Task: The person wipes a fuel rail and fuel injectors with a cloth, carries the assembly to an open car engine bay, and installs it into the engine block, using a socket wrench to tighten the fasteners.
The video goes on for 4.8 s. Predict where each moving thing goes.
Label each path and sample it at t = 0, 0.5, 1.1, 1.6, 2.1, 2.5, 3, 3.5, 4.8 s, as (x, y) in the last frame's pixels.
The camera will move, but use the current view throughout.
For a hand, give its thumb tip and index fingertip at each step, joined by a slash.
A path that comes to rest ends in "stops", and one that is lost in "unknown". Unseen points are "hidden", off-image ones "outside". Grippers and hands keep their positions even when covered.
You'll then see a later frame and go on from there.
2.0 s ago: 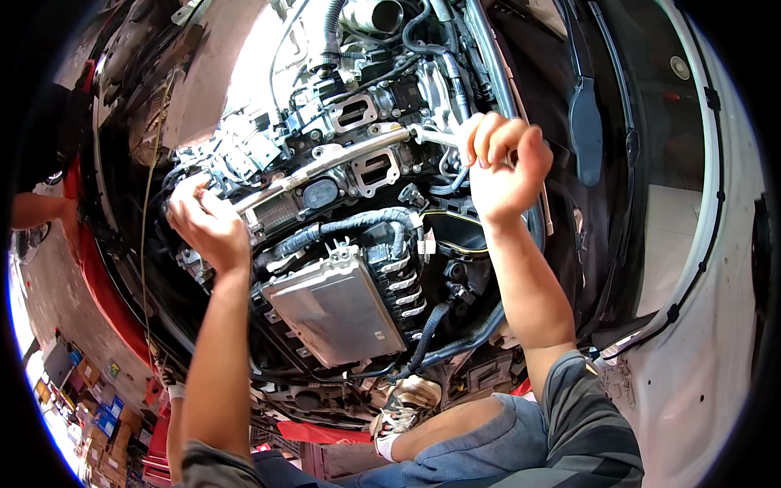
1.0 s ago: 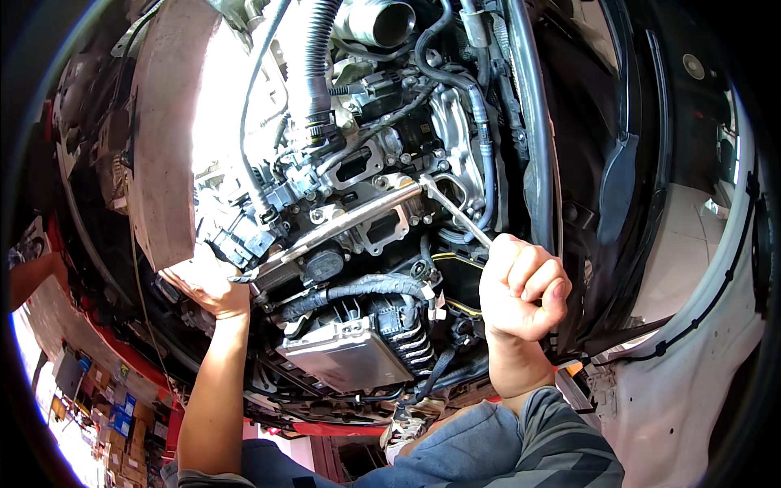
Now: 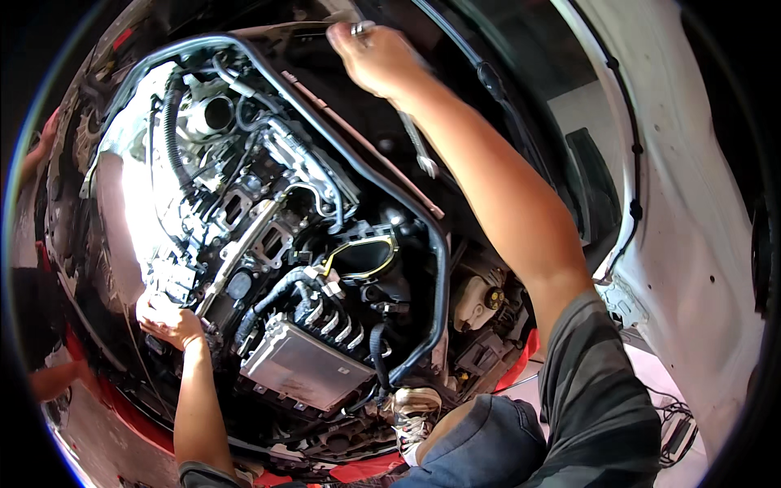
silver combination wrench: (406, 121) (347, 109) stops
handful of small metal bolts: hidden hidden (274, 325) (279, 324) (284, 324) (271, 336) (313, 342) (370, 348) hidden
left hand: (159, 300)/(148, 295) (156, 304)/(145, 304) (286, 324)/(264, 319) (295, 318)/(273, 311) (293, 321)/(274, 316) (278, 324)/(263, 324) (378, 322)/(412, 319) (316, 323)/(343, 326) (304, 315)/(298, 318)
right hand: (331, 42)/(352, 69) (389, 86)/(379, 64) (488, 207)/(474, 190) (499, 205)/(492, 197) (501, 197)/(504, 199) (515, 181)/(522, 196) (398, 387)/(389, 366) (375, 322)/(362, 312) (268, 206)/(263, 204)

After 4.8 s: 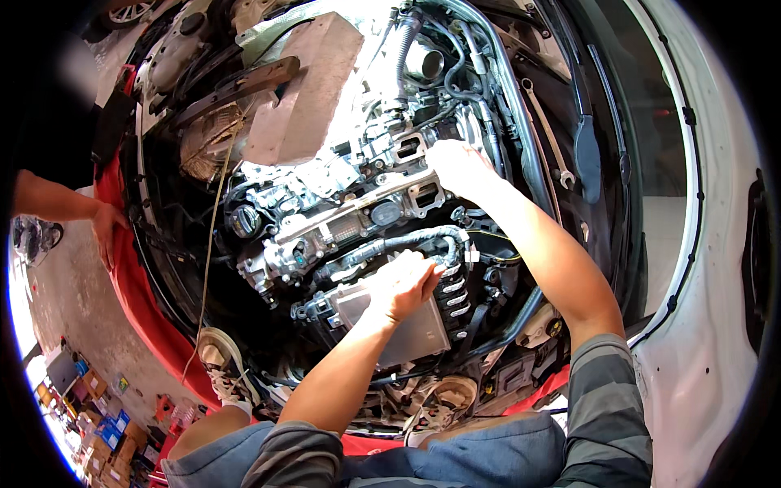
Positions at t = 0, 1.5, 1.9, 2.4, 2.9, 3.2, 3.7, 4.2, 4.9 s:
handful of small metal bolts: hidden hidden hidden (402, 219) (399, 251) (398, 251) (393, 243) (391, 238) hidden
left hand: (438, 267)/(433, 267) (440, 255)/(432, 257) (417, 242)/(420, 234) (392, 207)/(400, 224) (370, 224)/(379, 225) (374, 222)/(381, 226) (376, 222)/(375, 210) (368, 215)/(376, 214) (357, 198)/(380, 208)
right hand: (438, 162)/(432, 158) (433, 160)/(437, 156) (430, 150)/(435, 149) (410, 225)/(404, 213) (390, 175)/(399, 171) (390, 168)/(397, 158) (387, 171)/(395, 164) (386, 171)/(398, 170) (381, 186)/(388, 184)

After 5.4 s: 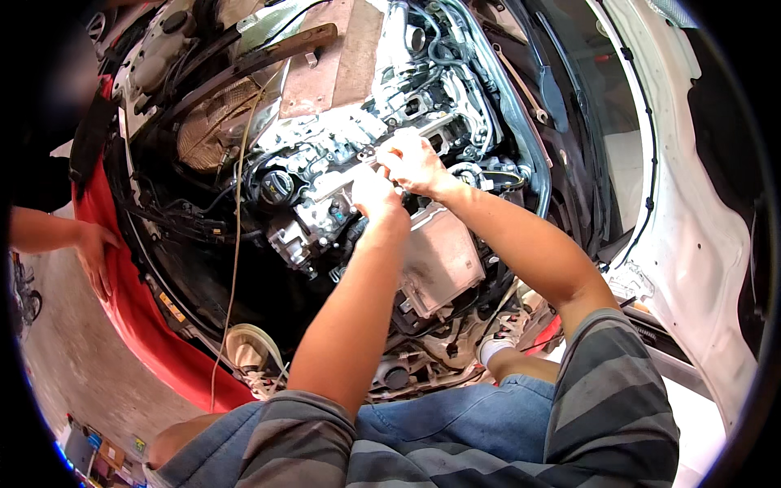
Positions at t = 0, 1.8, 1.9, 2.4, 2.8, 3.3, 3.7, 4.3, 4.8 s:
long socket extension bar: (525, 111) (525, 111) (525, 111) (525, 111) (525, 111) (525, 111) (508, 104) (529, 111) (513, 108)
left hand: (364, 163)/(375, 159) (325, 209)/(330, 206) (360, 221)/(360, 222) (429, 234)/(424, 234) (415, 234)/(402, 221) (413, 214)/(407, 205) (401, 206)/(392, 200) (481, 158)/(471, 137) (495, 115)/(491, 102)
right hand: (381, 163)/(380, 158) (329, 183)/(331, 178) (327, 184)/(329, 180) (316, 190)/(325, 188) (313, 194)/(313, 187) (469, 162)/(470, 162) (524, 135)/(525, 139) (565, 129)/(566, 129) (560, 113)/(560, 112)

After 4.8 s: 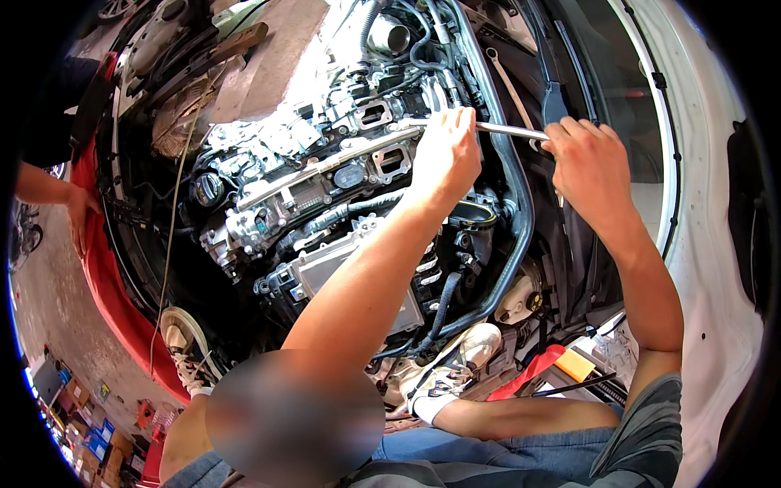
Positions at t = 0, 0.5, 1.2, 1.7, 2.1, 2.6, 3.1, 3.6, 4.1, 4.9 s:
long socket extension bar: (491, 127) (459, 89) (455, 67) (457, 76) (453, 71) (452, 65) (462, 69) hidden hidden (469, 45)
left hand: (472, 135)/(470, 119) (456, 102)/(448, 85) (458, 78)/(459, 66) (468, 82)/(465, 62) (474, 79)/(471, 61) (472, 78)/(465, 70) (459, 70)/(465, 59) (449, 25)/(450, 31) outside/(461, 17) (460, 22)/(459, 30)
right hand: (554, 142)/(554, 140) (509, 79)/(510, 66) (500, 7)/(517, 5) outside/(522, 12) (506, 6)/outside (491, 29)/(501, 5) (505, 23)/(512, 12) outside (501, 18)/(449, 2) (536, 17)/outside

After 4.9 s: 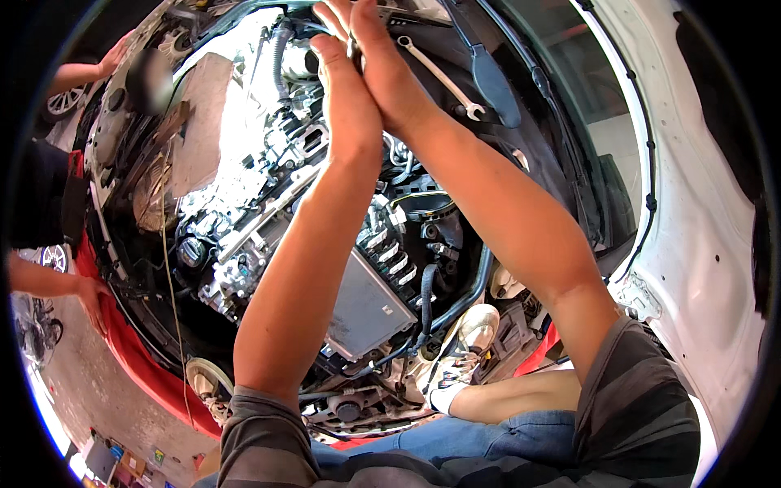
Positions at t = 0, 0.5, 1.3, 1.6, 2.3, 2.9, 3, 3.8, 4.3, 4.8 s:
long socket extension bar: (353, 52) (358, 67) (351, 86) (341, 41) (352, 72) (171, 185) (167, 190) (133, 233) (139, 250) (136, 255)
left hand: (321, 42)/(345, 40) (325, 6)/(339, 5) (401, 6)/(382, 44) (384, 4)/(371, 41) (386, 71)/(377, 78) (122, 179)/(140, 164) (118, 199)/(132, 185) (107, 246)/(81, 203) (92, 260)/(84, 216) (95, 248)/(87, 200)
right hand: (365, 6)/outside (345, 92)/(346, 82) (327, 100)/(343, 90) (323, 110)/(325, 98) (330, 139)/(329, 141) (205, 245)/(207, 242) (209, 242)/(212, 238) (169, 255)/(168, 231) (156, 253)/(158, 230) (149, 276)/(139, 232)

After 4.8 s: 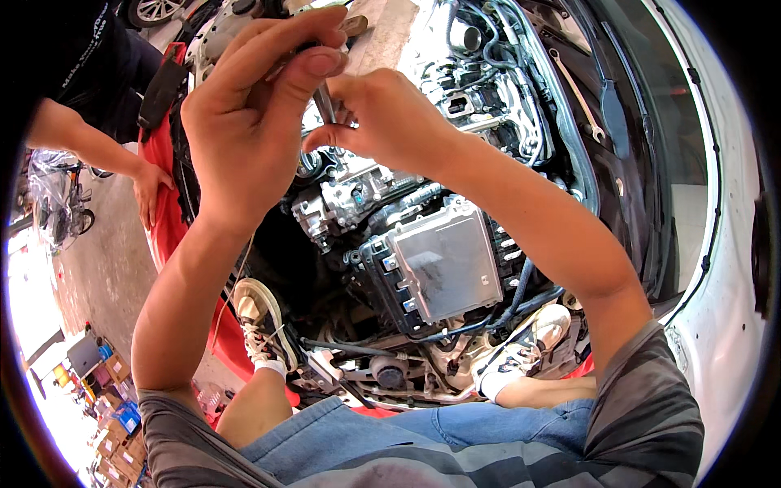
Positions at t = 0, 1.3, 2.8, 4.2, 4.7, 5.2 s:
long socket extension bar: (325, 104) (321, 114) (304, 87) (492, 43) (521, 50) (490, 37)
left hand: (314, 55)/(321, 12) (209, 41)/(257, 20) (246, 37)/(305, 22) (509, 49)/(503, 34) (526, 57)/(525, 45) outside
right hand: (307, 141)/(313, 95) (355, 69)/(313, 51) (323, 57)/(317, 30) (451, 123)/(447, 119) (447, 118)/(446, 115) (542, 60)/(482, 27)

